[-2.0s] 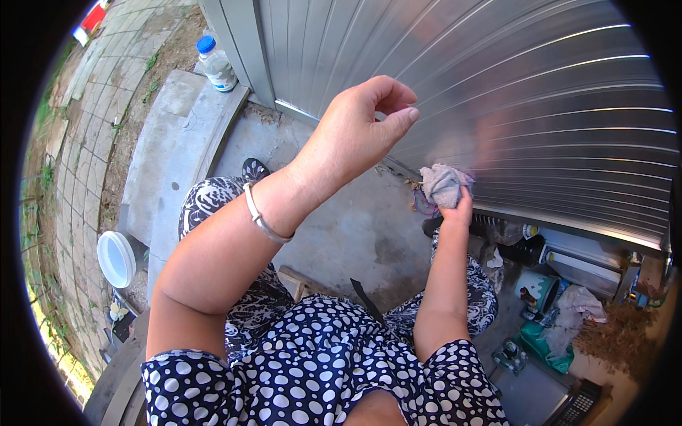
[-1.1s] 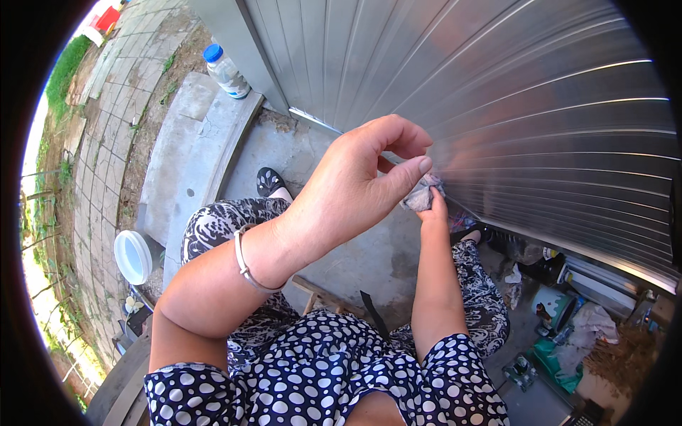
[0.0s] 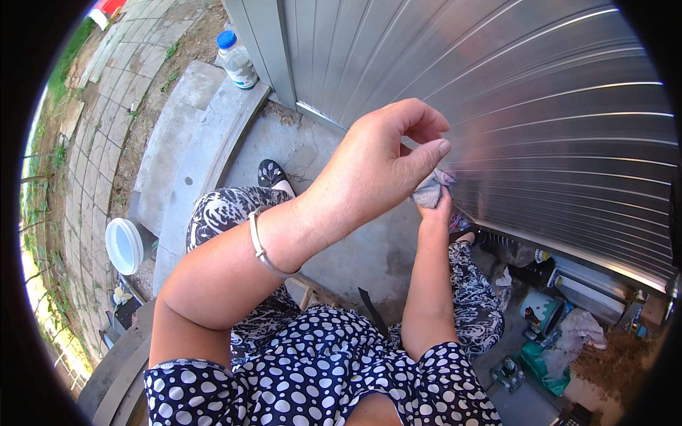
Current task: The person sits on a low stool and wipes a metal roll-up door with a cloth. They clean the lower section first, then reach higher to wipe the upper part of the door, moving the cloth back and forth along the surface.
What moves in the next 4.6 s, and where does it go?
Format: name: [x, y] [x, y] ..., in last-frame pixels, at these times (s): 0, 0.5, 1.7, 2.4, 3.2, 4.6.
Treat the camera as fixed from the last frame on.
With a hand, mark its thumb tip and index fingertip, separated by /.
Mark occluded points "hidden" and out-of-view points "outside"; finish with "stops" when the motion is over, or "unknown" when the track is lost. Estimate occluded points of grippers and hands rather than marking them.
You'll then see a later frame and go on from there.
grey cleaning cloth: [432, 189] hidden [427, 184] [456, 184] [504, 186] [542, 167]
right hand: [442, 176]/[428, 165] [410, 166]/[400, 161] [426, 163]/[417, 157] [402, 166]/[397, 163] [526, 173]/[529, 168] [583, 172]/[562, 141]

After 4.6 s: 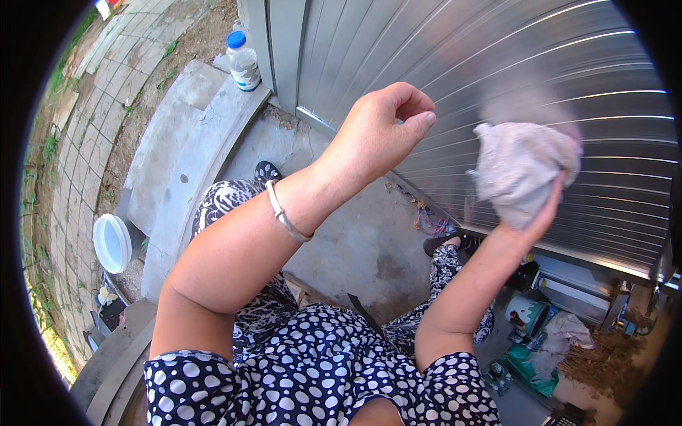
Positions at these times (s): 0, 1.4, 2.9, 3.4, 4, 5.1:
grey cleaning cloth: [524, 168] [402, 193] [405, 199] [610, 203] [459, 174] [626, 133]
left hand: [432, 117]/[425, 111] [426, 136]/[421, 128] [441, 133]/[434, 128] [427, 109]/[422, 106] [434, 133]/[427, 126] [434, 127]/[427, 122]
right hand: [561, 170]/[542, 145] [408, 178]/[403, 174] [412, 187]/[419, 187] [625, 201]/[637, 211] [436, 167]/[437, 160] [626, 134]/[645, 124]

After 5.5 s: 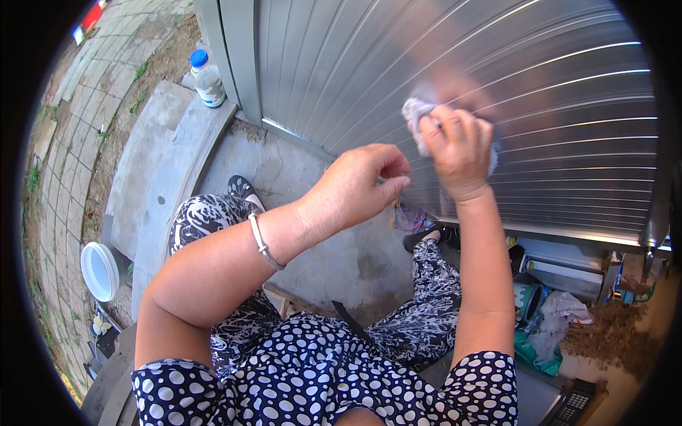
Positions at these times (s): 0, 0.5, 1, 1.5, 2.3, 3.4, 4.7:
grey cleaning cloth: [437, 128] [404, 156] [613, 57] [403, 123] [448, 162] [426, 180] [628, 174]
left hand: [404, 182]/[402, 173] [406, 185]/[403, 175] [398, 197]/[396, 185] [386, 274]/[385, 256] [384, 257]/[385, 238] [376, 279]/[376, 263] [377, 227]/[384, 208]
right hand: [429, 135]/[427, 122] [387, 161]/[387, 154] unknown

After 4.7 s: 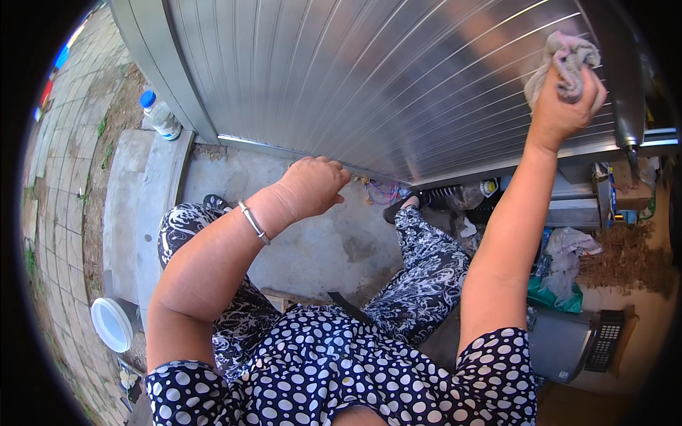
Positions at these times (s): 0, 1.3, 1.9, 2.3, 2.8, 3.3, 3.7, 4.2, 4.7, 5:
grey cleaning cloth: [563, 66] [493, 136] [470, 126] [380, 169] [421, 165] [573, 108] [491, 139] [390, 174] [541, 149] [551, 136]
left hand: [331, 199]/[333, 180] [324, 221]/[324, 203] [324, 218]/[324, 201] [323, 226]/[323, 210] [314, 208]/[314, 192] [312, 202]/[312, 186] [315, 217]/[318, 201] [313, 221]/[317, 210] [312, 210]/[314, 193] [308, 208]/[311, 192]
right hand: [546, 56]/[568, 57] [515, 130]/[528, 126] [472, 114]/[496, 121] [391, 158]/[407, 165] [439, 149]/[447, 148] [584, 89]/[603, 111] [505, 131]/[519, 140] [410, 166]/[407, 165] [566, 144]/[562, 139] [570, 121]/[577, 133]

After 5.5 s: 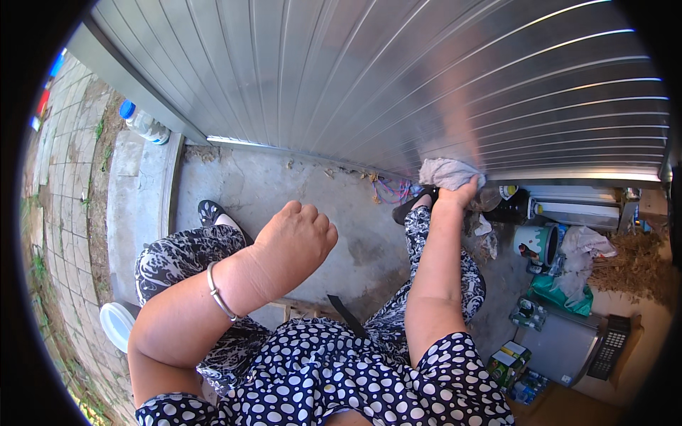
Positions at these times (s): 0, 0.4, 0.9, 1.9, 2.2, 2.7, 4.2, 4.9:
grey cleaning cloth: [449, 174] [417, 183] [585, 164] [416, 175] [415, 176] [602, 142] [367, 172] [344, 161]
left hand: [308, 245]/[318, 231] [307, 243]/[313, 232] [307, 224]/[310, 204] [306, 243]/[313, 231] [308, 242]/[313, 231] [301, 231]/[308, 219] [308, 257]/[318, 238] [315, 256]/[320, 242]
right hand: [480, 174]/[468, 159] [438, 176]/[429, 167] [617, 162]/[610, 150] [442, 172]/[431, 158] [442, 171]/[433, 160] [630, 136]/[633, 137] [395, 164]/[382, 152] [364, 152]/[357, 146]

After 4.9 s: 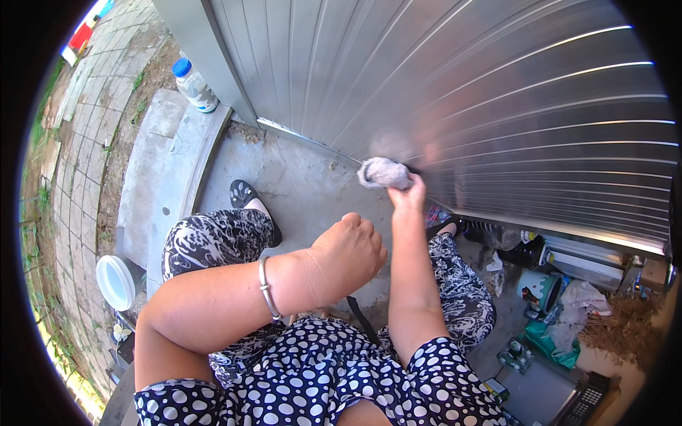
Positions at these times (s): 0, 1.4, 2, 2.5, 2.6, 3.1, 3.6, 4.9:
grey cleaning cloth: [385, 174] [384, 178] [484, 188] [519, 176] [494, 178] [421, 183] [423, 187] hidden
left hand: [357, 262]/[364, 250] [368, 268]/[373, 255] [377, 241]/[380, 230] [384, 231]/[382, 221] [383, 235]/[383, 224] [379, 247]/[377, 236] [377, 236]/[374, 228] [377, 241]/[375, 233]
right hand: [407, 169]/[400, 162] [410, 180]/[403, 173] [508, 196]/[501, 183] [558, 183]/[560, 169] [522, 187]/[520, 179] [441, 182]/[433, 175] [441, 186]/[433, 181] unknown

